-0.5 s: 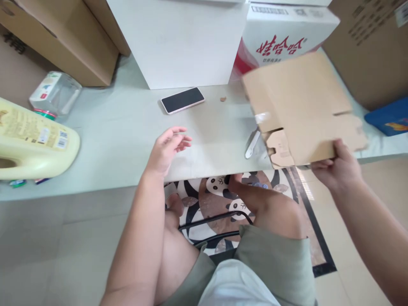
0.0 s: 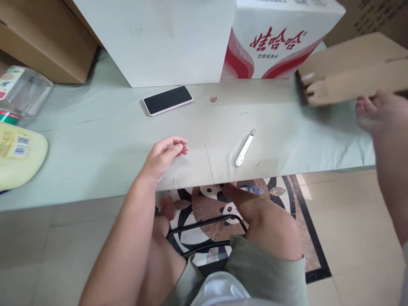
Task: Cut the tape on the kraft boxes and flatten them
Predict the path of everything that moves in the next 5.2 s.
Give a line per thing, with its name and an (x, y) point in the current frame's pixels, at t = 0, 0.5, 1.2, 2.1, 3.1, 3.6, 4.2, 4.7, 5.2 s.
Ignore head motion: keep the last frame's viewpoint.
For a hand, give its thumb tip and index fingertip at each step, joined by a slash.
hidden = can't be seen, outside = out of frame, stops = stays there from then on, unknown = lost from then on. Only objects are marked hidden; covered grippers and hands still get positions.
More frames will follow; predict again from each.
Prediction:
kraft cardboard box: (354, 70) (318, 46) (318, 46) (318, 46) (318, 46) (318, 46) (318, 46) (318, 46) hidden
kraft cardboard box: (50, 44) (50, 44) (50, 44) (36, 34) (64, 39) (149, 111) (208, 141) (205, 147) (206, 155)
left hand: (185, 145)/(186, 146) (174, 146)/(179, 147) (67, 146)/(86, 154) (68, 141)/(100, 151) (59, 143)/(90, 150) outside/(18, 146) (125, 146)/(132, 118) (141, 150)/(143, 141) (164, 143)/(166, 129)
right hand: (368, 91)/(379, 96) (312, 87)/(322, 92) (26, 79)/(14, 71) (26, 57)/(13, 24) (38, 27)/(49, 21) (153, 113)/(143, 115) (247, 170)/(266, 133) (239, 168)/(273, 137) (238, 195)/(238, 161)

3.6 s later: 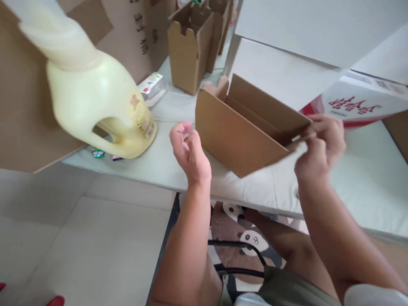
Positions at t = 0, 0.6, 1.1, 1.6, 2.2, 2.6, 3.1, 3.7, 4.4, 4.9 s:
kraft cardboard box: (249, 126) (284, 163) (277, 168) (274, 175) (274, 176) (257, 147) (283, 152) (280, 167) (279, 166) (284, 165)
white utility knife: (304, 188) (304, 188) (304, 188) (304, 188) (304, 188) (304, 188) (304, 188) (304, 188) (302, 179) (354, 210)
left hand: (195, 127)/(198, 130) (299, 155)/(277, 134) (289, 160)/(270, 151) (289, 158)/(280, 146) (276, 153)/(280, 151) (248, 138)/(251, 134) (270, 156)/(262, 169) (302, 172)/(299, 154) stops
right hand: (304, 137)/(296, 136) (349, 201)/(369, 176) (334, 197)/(375, 181) (341, 221)/(330, 191) (350, 216)/(363, 188) (332, 205)/(320, 177) (346, 213)/(346, 182) (327, 208)/(322, 193) (300, 195)/(302, 189) (364, 219)/(362, 207)

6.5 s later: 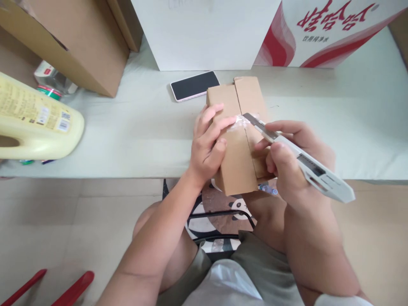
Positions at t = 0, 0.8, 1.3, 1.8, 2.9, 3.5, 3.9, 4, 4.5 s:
kraft cardboard box: (240, 134) (238, 135) (238, 134) (237, 134) (241, 133) (234, 125) (226, 112) (225, 110) (236, 118)
white utility knife: (300, 158) (272, 164) (279, 168) (280, 166) (320, 180) (277, 135) (261, 131) (261, 131) hidden
left hand: (226, 144)/(234, 121) (226, 144)/(235, 122) (226, 145)/(235, 121) (225, 144)/(235, 121) (223, 144)/(232, 120) (210, 138)/(218, 113) unknown
right hand: (269, 142)/(261, 130) (248, 151)/(242, 138) (256, 154)/(248, 141) (256, 151)/(246, 141) (299, 159)/(294, 147) (263, 142)/(274, 120) (267, 147)/(264, 127) (264, 147)/(257, 134) (265, 154)/(257, 134)

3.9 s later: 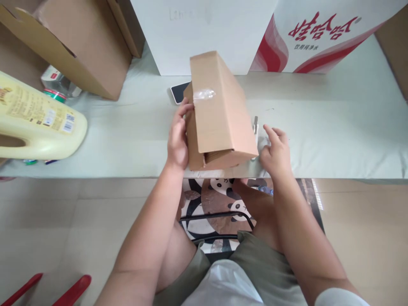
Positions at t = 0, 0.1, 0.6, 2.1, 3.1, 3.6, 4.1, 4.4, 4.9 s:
kraft cardboard box: (223, 115) (222, 112) (231, 119) (238, 118) (224, 143) (222, 146) (231, 174) (224, 173) (221, 147)
right hand: (263, 148)/(260, 129) (261, 148)/(254, 136) (259, 154)/(253, 135) (289, 139)/(269, 133) (291, 137)/(282, 143) (293, 129)/(286, 133) (276, 133)/(269, 137) (259, 146)/(258, 132) (278, 131)/(268, 134)

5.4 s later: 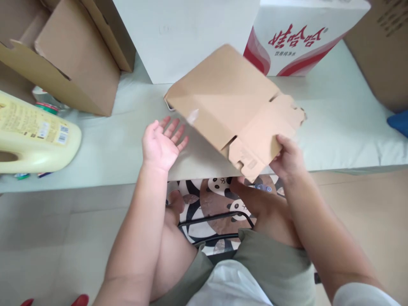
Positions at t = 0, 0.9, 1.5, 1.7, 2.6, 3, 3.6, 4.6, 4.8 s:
kraft cardboard box: (233, 110) (338, 55) stops
kraft cardboard box: (64, 58) (64, 58) (64, 58) (64, 58) (210, 137) (220, 140) (220, 141) (222, 145) (220, 143)
left hand: (159, 118)/(168, 120) (166, 116)/(176, 122) (115, 125)/(128, 132) (101, 127)/(111, 132) (95, 120)/(115, 108) (149, 118)/(172, 116) (178, 113)/(180, 117) (187, 121)/(195, 119) (179, 119)/(187, 114)

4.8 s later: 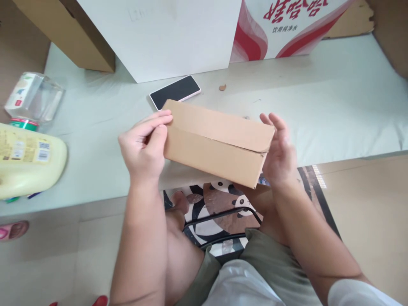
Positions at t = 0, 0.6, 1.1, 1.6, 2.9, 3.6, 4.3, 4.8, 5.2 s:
kraft cardboard box: (217, 143) (200, 122) (236, 117) (232, 128) (232, 127) (232, 128) (229, 128) stops
white utility knife: hidden hidden hidden hidden (343, 125) (315, 206) (310, 204) (332, 204) (328, 202)
right hand: (277, 140)/(266, 117) (255, 156)/(255, 126) (273, 139)/(290, 104) (257, 156)/(251, 131) (302, 135)/(317, 109) (277, 184)/(276, 190) (276, 183)/(270, 190) (291, 186)/(284, 190) (283, 183)/(275, 188)

